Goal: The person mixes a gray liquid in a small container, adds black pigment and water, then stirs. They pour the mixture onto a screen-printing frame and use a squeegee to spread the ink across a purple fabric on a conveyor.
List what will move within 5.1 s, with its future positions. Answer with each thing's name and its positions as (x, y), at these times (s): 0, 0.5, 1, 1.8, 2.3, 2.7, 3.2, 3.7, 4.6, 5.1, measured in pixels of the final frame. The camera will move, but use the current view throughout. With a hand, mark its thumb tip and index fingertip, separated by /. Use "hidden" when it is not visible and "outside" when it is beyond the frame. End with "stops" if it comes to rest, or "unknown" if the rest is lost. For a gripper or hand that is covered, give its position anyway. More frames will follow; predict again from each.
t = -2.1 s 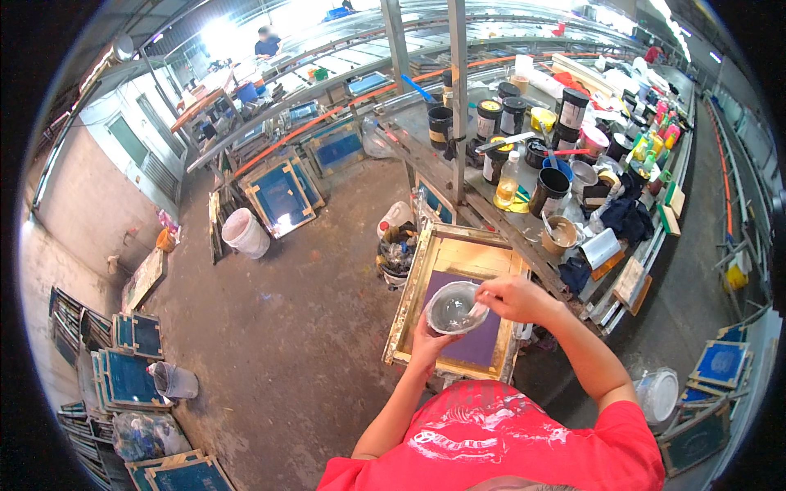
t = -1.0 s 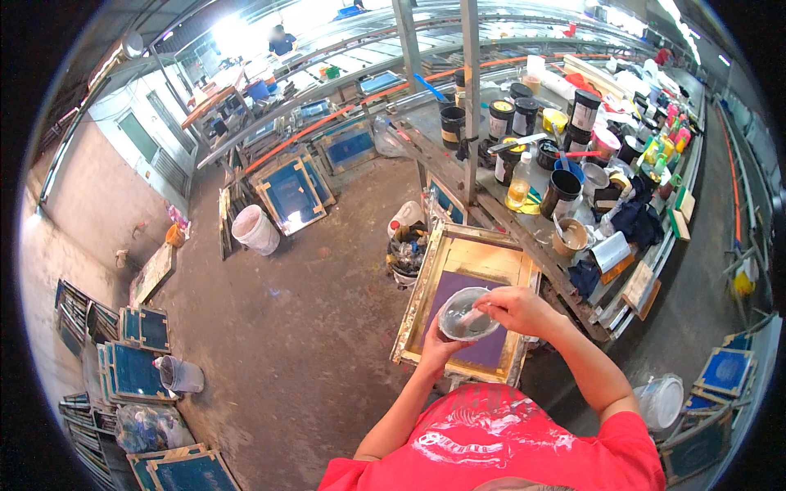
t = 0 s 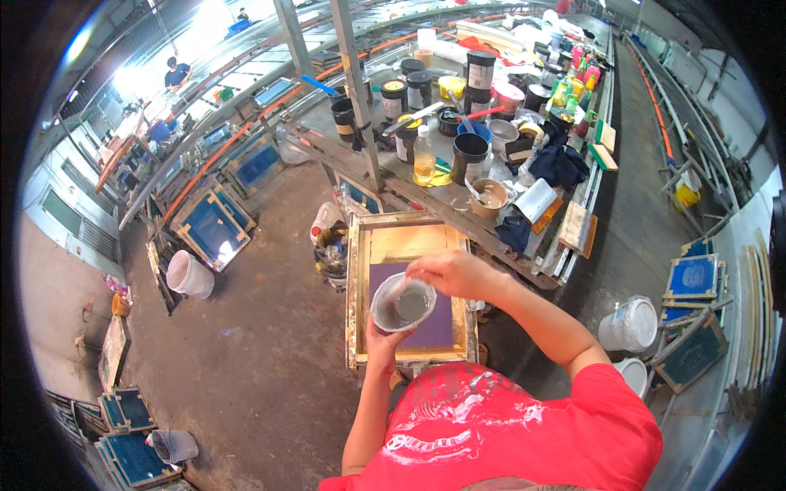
clear plastic cup of gray liquid: (403, 303) (405, 298) (404, 297) (406, 300) (401, 297) (406, 302) (407, 307) (410, 304) (420, 311) (398, 342)
pale flat stirring stick: (398, 290) (412, 278) (426, 290) (426, 283) (414, 274) (421, 308) (421, 298) (414, 311) (415, 285) (379, 318)
left hand: (415, 327)/(388, 298) (417, 325)/(386, 293) (416, 324)/(387, 294) (418, 327)/(384, 292) (415, 325)/(382, 291) (419, 329)/(390, 296) (417, 335)/(394, 300) (421, 333)/(397, 301) (431, 338)/(410, 299) (416, 362)/(387, 334)
right hand: (419, 277)/(411, 272) (431, 270)/(425, 265) (434, 283)/(429, 281) (437, 271)/(432, 268) (455, 269)/(444, 261) (451, 310)/(432, 310) (443, 301)/(429, 301) (428, 304)/(421, 301) (404, 259)/(394, 239) (454, 164)/(492, 142)

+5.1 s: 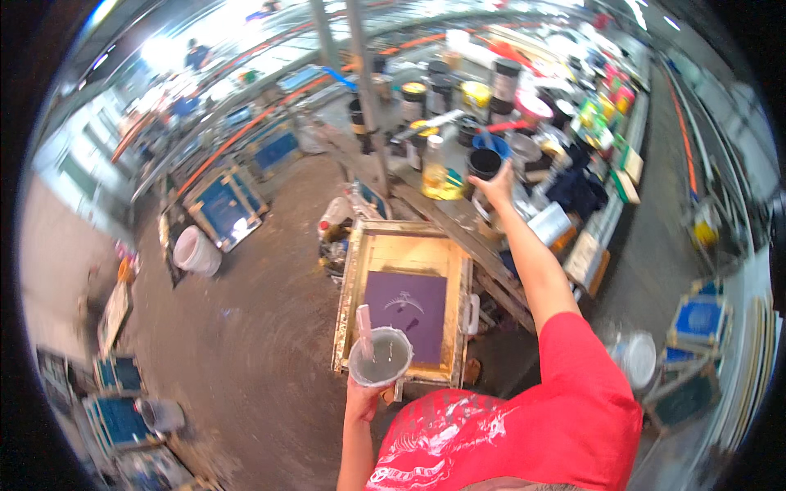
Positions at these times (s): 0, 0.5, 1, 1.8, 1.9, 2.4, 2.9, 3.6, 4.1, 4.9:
clear plastic cup of gray liquid: (381, 357) (378, 361) (384, 338) (384, 324) (383, 319) (394, 322) (398, 323) (399, 323) (400, 317) (363, 355)
pale flat stirring stick: (365, 331) (363, 335) (369, 312) (367, 298) (369, 293) (382, 295) (388, 296) (390, 293) (388, 288) (346, 334)
open black ink can: (483, 173) (482, 168) (484, 163) (427, 305) (420, 303) (414, 307) (407, 312) (402, 317) (425, 271) (480, 161)
left hand: (395, 381)/(372, 347) (390, 385)/(364, 351) (395, 366)/(370, 331) (394, 353)/(367, 319) (395, 351)/(366, 316) (403, 351)/(375, 315) (408, 352)/(381, 314) (411, 352)/(384, 312) (409, 349)/(383, 310) (381, 378)/(351, 353)
right hand: (467, 178)/(511, 158) (470, 166)/(509, 152) (478, 168)/(513, 125) (439, 324)/(450, 257) (438, 324)/(443, 258) (443, 321)/(430, 264) (443, 322)/(421, 272) (443, 323)/(417, 276) (450, 281)/(473, 203) (471, 158)/(496, 155)

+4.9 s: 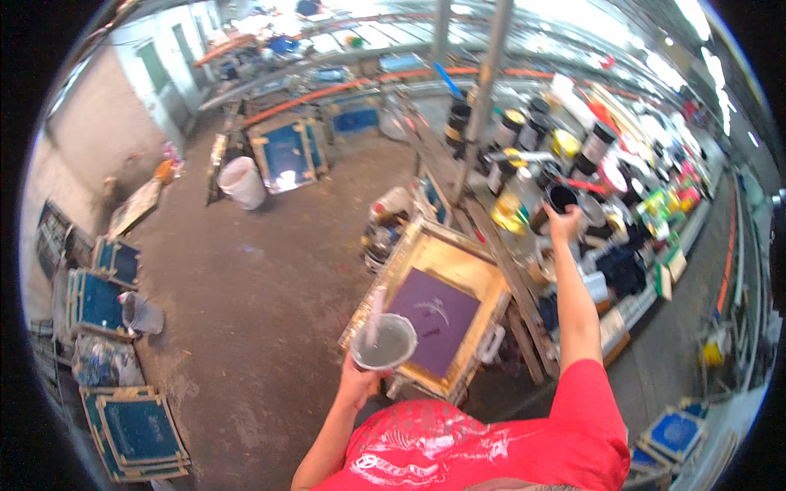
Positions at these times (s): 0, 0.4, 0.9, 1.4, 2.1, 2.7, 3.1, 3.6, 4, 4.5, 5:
clear plastic cup of gray liquid: (383, 342) (394, 340) (430, 334) (427, 337) stops
pale flat stirring stick: (375, 317) (387, 311) (433, 305) (423, 328) (434, 329) (441, 329) (428, 318) (423, 331) (445, 332) (443, 321) (425, 317)
left hand: (391, 371)/(371, 336) (398, 369)/(379, 329) (426, 363)/(418, 318) (421, 367)/(416, 323) stops
right hand: (545, 202)/(567, 208) (540, 215)/(565, 208) (475, 269)/(469, 265) (436, 318)/(432, 311) (452, 333)/(448, 326) (456, 324)/(455, 319) (453, 318)/(449, 311) (445, 328)/(439, 322) (456, 325)/(453, 322) (463, 319)/(458, 314) (456, 321)/(450, 315)

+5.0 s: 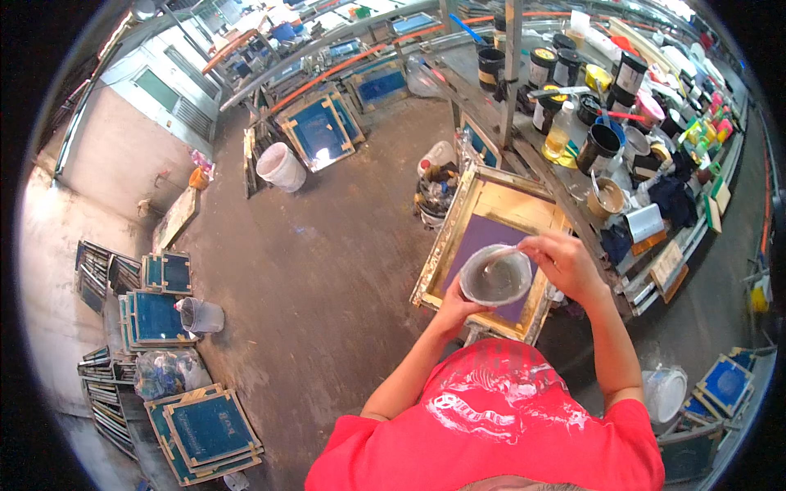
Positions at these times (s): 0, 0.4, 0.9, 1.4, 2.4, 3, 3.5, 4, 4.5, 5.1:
clear plastic cup of gray liquid: (496, 275) (496, 274) (495, 272) (490, 266) (485, 252) (488, 263) stops
pale flat stirring stick: (501, 254) (501, 271) (504, 274) (507, 268) (503, 259) (495, 265) (498, 280) (485, 279) stops
left hand: (494, 307)/(484, 264) (496, 306)/(483, 263) (495, 303)/(483, 262) (492, 299)/(477, 261) (489, 285)/(476, 247) (491, 293)/(477, 255) stops
right hand: (532, 254)/(525, 249) (521, 267)/(516, 262) (520, 266)/(515, 262) (522, 259)/(515, 253) (515, 252)/(511, 245) (515, 259)/(509, 253) (519, 284)/(508, 278) (509, 291)/(494, 285) (503, 291)/(491, 285) (510, 283)/(497, 276)

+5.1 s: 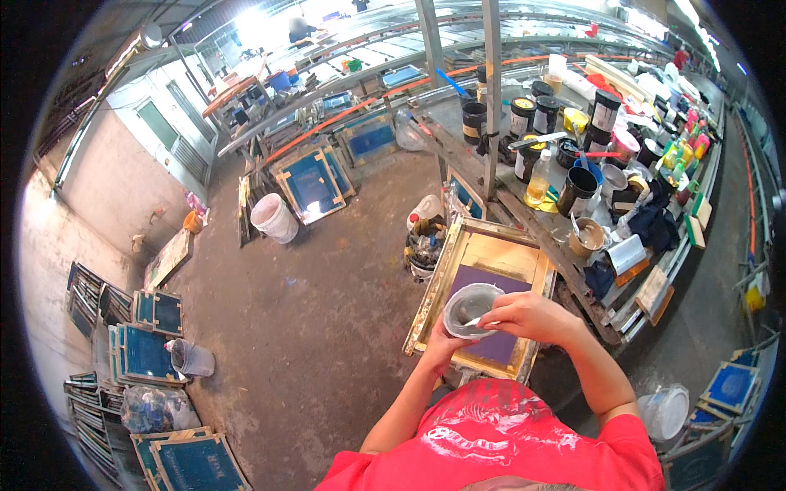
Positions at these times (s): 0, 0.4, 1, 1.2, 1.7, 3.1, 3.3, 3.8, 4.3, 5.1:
pale flat stirring stick: (474, 322) (476, 302) (476, 303) (484, 321) (473, 323) (476, 301) (468, 320) (474, 321) (487, 328) (495, 299)
right hand: (495, 325)/(484, 320) (496, 305)/(487, 298) (494, 310)/(483, 303) (502, 320)/(492, 316) (494, 331)/(484, 326) (497, 304)/(489, 297) (490, 332)/(479, 328) (501, 323)/(488, 318) (507, 335)/(497, 334) (514, 300)/(509, 295)

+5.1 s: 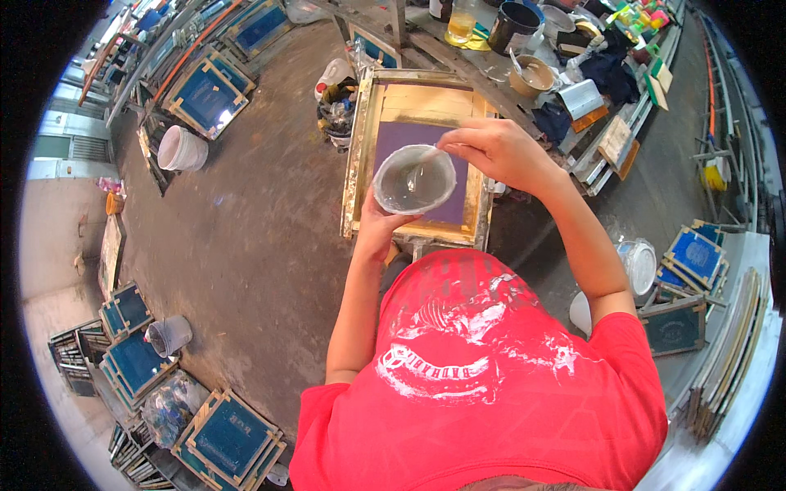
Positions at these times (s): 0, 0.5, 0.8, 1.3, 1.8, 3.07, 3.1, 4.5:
clear plastic cup of gray liquid: (414, 180) (426, 184) (429, 190) (435, 185) (433, 178) (390, 236) (391, 235) (442, 160)
pale flat stirring stick: (427, 157) (416, 173) (442, 184) (437, 180) (466, 170) (379, 208) (379, 208) (439, 129)
open black ink can: (512, 28) (512, 28) (512, 28) (512, 28) (512, 28) (513, 31) (513, 30) (507, 130)
left hand: (423, 215)/(398, 171) (434, 216)/(412, 167) (433, 225)/(415, 174) (438, 217)/(419, 170) (439, 212)/(418, 169) (410, 255)/(382, 221) (411, 256)/(381, 221) (450, 195)/(420, 153)
right hand: (453, 155)/(445, 148) (438, 196)/(428, 191) (468, 199)/(455, 198) (463, 172)/(455, 165) (476, 166)/(470, 161) (495, 32)/(540, 24) (496, 29)/(539, 23) (515, 166)/(524, 87)

